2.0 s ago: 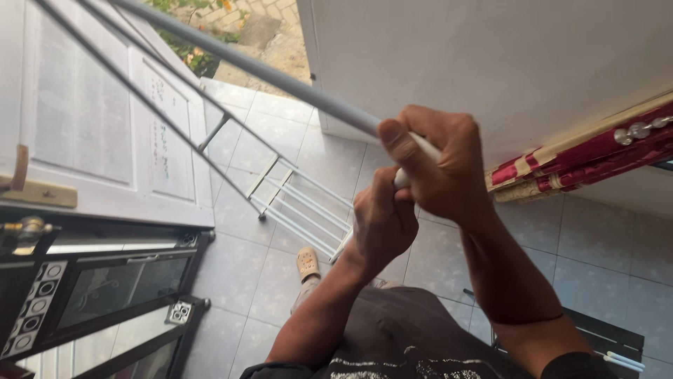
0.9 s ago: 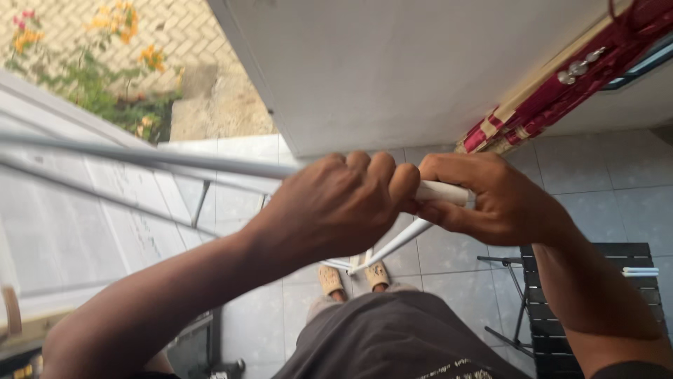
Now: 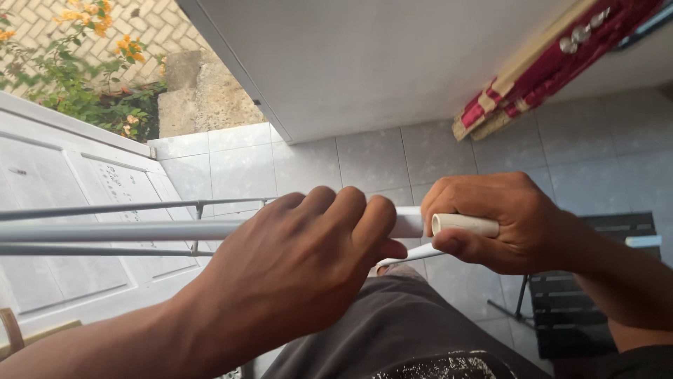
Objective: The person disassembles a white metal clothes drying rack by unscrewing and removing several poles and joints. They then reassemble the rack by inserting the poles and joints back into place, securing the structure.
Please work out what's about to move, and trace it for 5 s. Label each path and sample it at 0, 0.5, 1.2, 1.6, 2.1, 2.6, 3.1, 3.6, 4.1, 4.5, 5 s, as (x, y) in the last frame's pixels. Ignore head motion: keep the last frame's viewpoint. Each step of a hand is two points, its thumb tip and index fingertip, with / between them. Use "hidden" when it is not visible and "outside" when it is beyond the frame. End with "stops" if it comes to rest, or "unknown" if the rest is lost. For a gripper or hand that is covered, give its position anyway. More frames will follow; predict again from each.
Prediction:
long white metal pole: (126, 232) (83, 216) (90, 186) (50, 174) (38, 187) (15, 184) (19, 175) (30, 186) (26, 196) outside outside
white metal drying rack frame: (336, 237) (216, 292) (94, 337) (81, 325) (72, 315) (58, 311) (79, 304) (72, 302) (76, 304) (61, 313) (45, 323)
left hand: (392, 257)/(362, 233) (331, 204)/(321, 172) outside outside outside outside outside outside outside outside outside
right hand: (443, 244)/(445, 235) (383, 228)/(373, 166) outside outside/(25, 165) outside/(5, 186) outside (23, 179)/(70, 163) (14, 185)/(47, 162) (10, 199)/(68, 194) outside/(45, 204) outside/(12, 195)

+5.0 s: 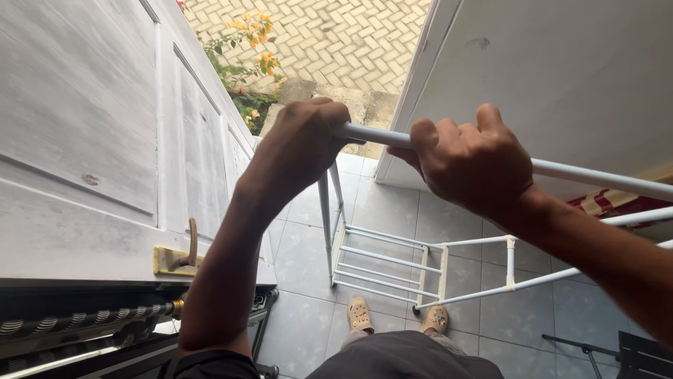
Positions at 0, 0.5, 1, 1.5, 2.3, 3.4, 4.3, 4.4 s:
long white metal pole: (538, 167) (533, 174) (541, 176) (551, 178) (529, 171) (537, 210) outside outside
white metal drying rack frame: (387, 266) (382, 268) (380, 271) (381, 273) (382, 268) (384, 257) (322, 273) (322, 273)
left hand: (354, 127)/(337, 135) (359, 128)/(341, 140) (362, 131)/(343, 141) (366, 135)/(347, 145) (362, 137)/(343, 147) (354, 150)/(335, 131) outside outside
right hand: (390, 156)/(443, 152) (406, 149)/(425, 181) (405, 174)/(430, 164) (405, 162)/(435, 144) (393, 160)/(414, 136) (405, 178)/(425, 167) outside outside

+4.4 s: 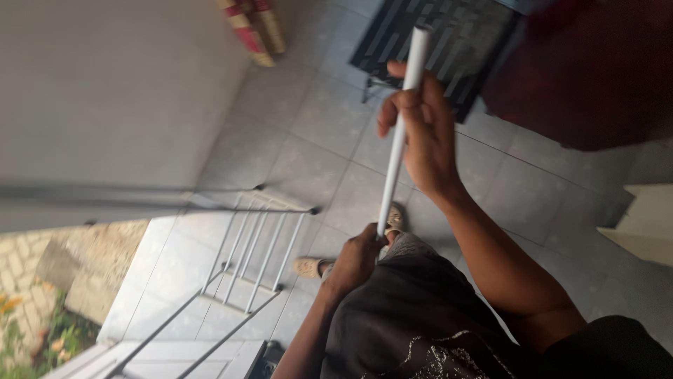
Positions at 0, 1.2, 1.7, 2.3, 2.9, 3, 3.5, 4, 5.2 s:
long white metal pole: (397, 147) (492, 77) (484, 65) (485, 65) (502, 32) (502, 32) (502, 32) (502, 32) hidden
white metal drying rack frame: (256, 253) (256, 253) (256, 253) (256, 253) (256, 253) (256, 253) (256, 253) (256, 253) (226, 283)
left hand: (381, 241)/(381, 235) (476, 122)/(470, 118) (472, 112)/(467, 105) (466, 119)/(461, 109) (497, 91)/(491, 82) (493, 87)/(486, 78) (407, 117)/(389, 105) (236, 190)/(196, 179) (194, 158)/(135, 192)
right hand: (407, 98)/(389, 82) (475, 127)/(471, 121) (473, 121)/(472, 112) (469, 127)/(466, 118) (497, 105)/(490, 91) (496, 100)/(488, 82) (412, 133)/(392, 113) (264, 157)/(245, 150) (197, 151)/(192, 168)

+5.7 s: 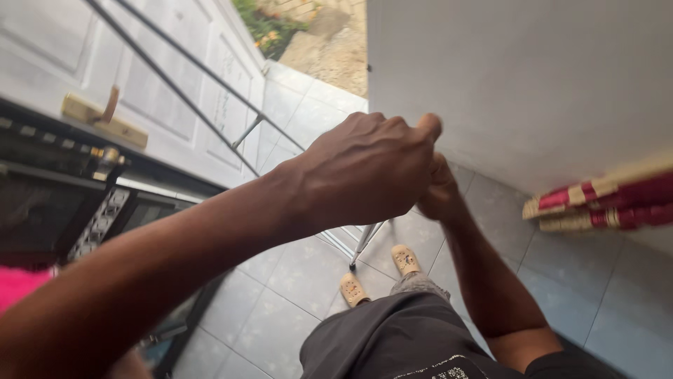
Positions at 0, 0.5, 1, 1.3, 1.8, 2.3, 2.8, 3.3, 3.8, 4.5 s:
white metal drying rack frame: (342, 230) (320, 210) (303, 209) (333, 228) (343, 246) (348, 246) (335, 225) (317, 221) (336, 243) (346, 248)
left hand: (414, 158)/(409, 158) (382, 177)/(376, 173) (391, 174)/(378, 177) (402, 193)/(380, 188) (398, 186)/(384, 172) (414, 195)/(388, 178) (409, 181)/(382, 186) (391, 202)/(376, 193) (408, 194)/(379, 189) (384, 134)/(364, 149)
right hand: (408, 174)/(404, 185) (372, 198)/(375, 195) (374, 206)/(373, 193) (375, 201)/(373, 206) (369, 191)/(367, 197) (385, 220)/(381, 211) (372, 217)/(371, 220) (363, 228)/(364, 219) (364, 223)/(373, 200) (365, 223)/(363, 217)

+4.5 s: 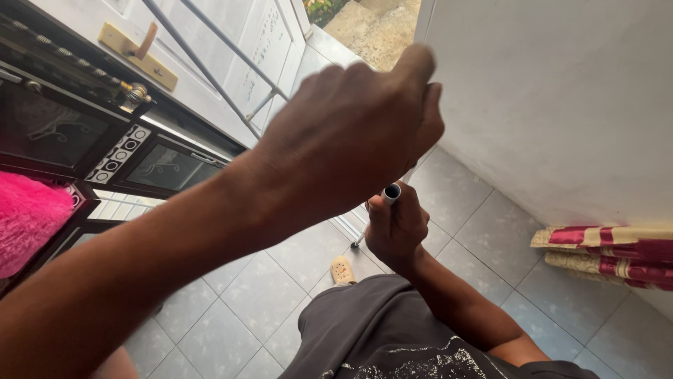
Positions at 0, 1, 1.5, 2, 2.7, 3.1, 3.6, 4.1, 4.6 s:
white plastic three-way joint: hidden (494, 334) outside outside outside outside outside outside outside
white metal drying rack frame: (349, 219) (317, 210) stops
left hand: (431, 107)/(403, 118) (475, 345)/(505, 321) outside outside outside outside outside outside outside
right hand: (376, 201)/(376, 194) (512, 340)/(501, 308) outside outside outside outside outside outside outside

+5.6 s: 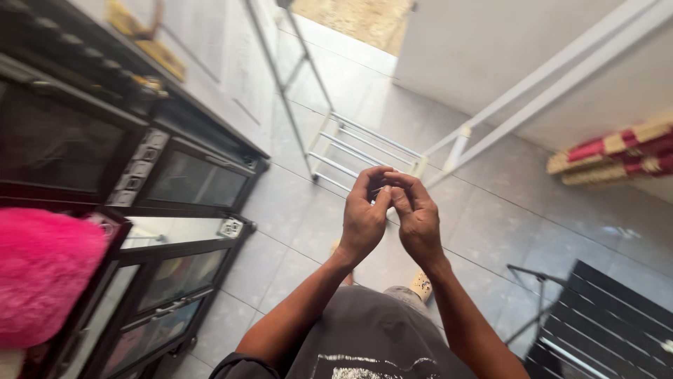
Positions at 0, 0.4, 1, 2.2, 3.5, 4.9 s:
white metal drying rack frame: (363, 163) (363, 163) (363, 163) outside outside outside
left hand: (389, 188)/(390, 172) (299, 119)/(299, 101) outside outside outside outside
right hand: (397, 191)/(388, 178) (306, 117)/(300, 109) outside outside outside outside

